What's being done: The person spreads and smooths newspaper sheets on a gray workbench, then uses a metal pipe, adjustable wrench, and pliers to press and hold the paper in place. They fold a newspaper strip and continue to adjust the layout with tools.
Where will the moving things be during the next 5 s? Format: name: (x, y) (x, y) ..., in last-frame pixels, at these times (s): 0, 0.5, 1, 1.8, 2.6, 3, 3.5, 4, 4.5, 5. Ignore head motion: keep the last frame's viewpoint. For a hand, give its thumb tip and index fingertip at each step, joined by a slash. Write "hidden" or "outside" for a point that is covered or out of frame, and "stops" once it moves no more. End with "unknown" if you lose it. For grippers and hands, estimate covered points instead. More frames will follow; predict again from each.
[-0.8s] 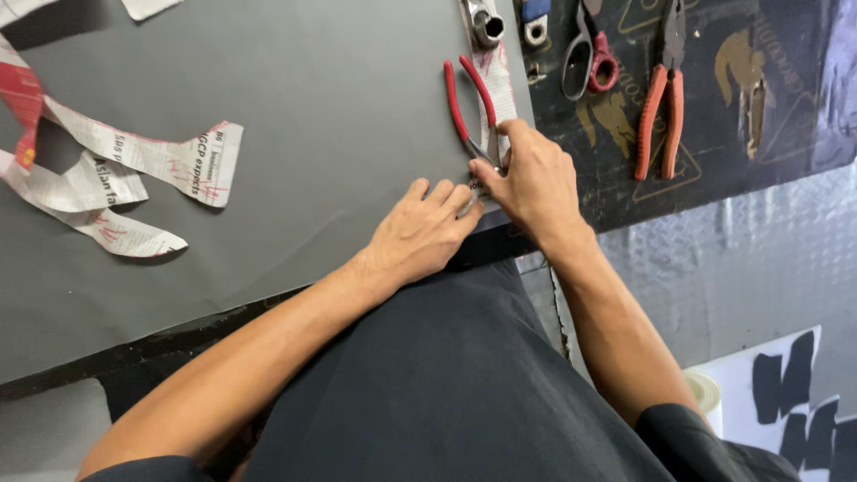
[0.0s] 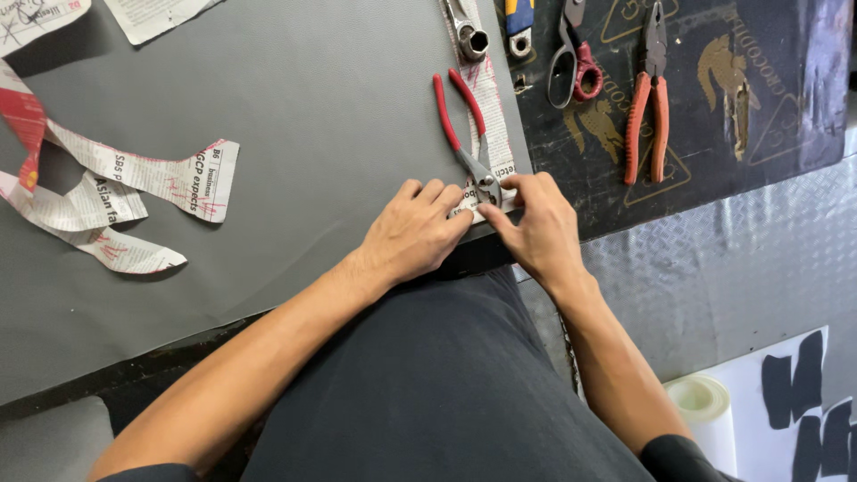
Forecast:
red-handled pliers: (469, 145) (467, 143) (462, 145) (460, 143) (455, 144) (460, 142) (477, 140) (475, 140) (478, 129) (478, 129)
scissors with red and gray handles: (573, 48) (573, 48) (573, 48) (573, 48) (573, 48) (573, 48) (573, 48) (573, 48) (573, 48) (569, 28)
left hand: (458, 229)/(460, 218) (450, 232)/(460, 215) (449, 232)/(460, 214) (448, 232)/(459, 212) (448, 225)/(461, 206) (447, 223)/(461, 206) (446, 223)/(460, 202) (447, 225)/(460, 203) (451, 211)/(460, 200) (473, 175)/(497, 160)
right hand: (485, 207)/(507, 186) (486, 201)/(501, 180) (510, 189)/(503, 183) (494, 204)/(506, 178) (474, 192)/(492, 167) (474, 188)/(496, 176) (477, 190)/(500, 180) (480, 189)/(501, 177) (603, 80)/(612, 75) (544, 69)/(585, 30)

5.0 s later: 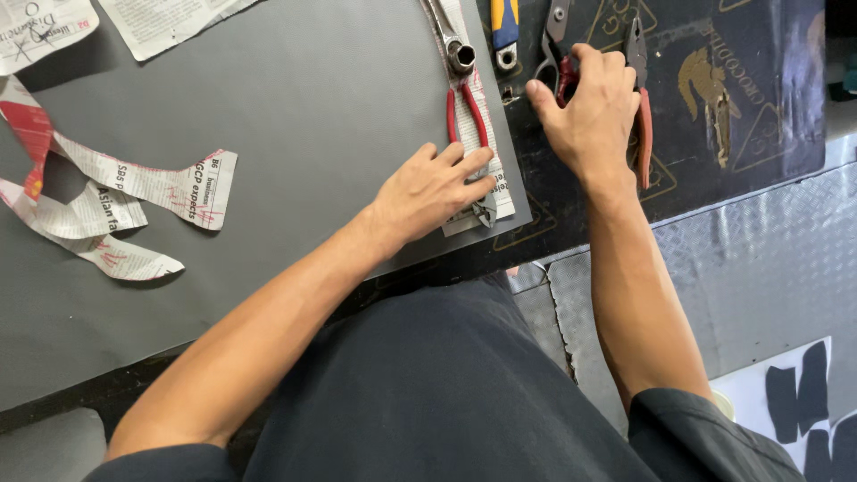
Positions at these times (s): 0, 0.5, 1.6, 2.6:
red-handled pliers: (470, 147) (470, 147) (470, 147) (439, 132)
scissors with red and gray handles: (554, 51) (548, 55) (546, 290) (528, 291)
left hand: (466, 192)/(490, 177) (467, 191)/(483, 187) (464, 191)/(483, 190) (464, 217)/(484, 195)
right hand: (535, 88)/(575, 50) (553, 82)/(570, 56) (572, 325)/(565, 295) (540, 323)/(535, 298)

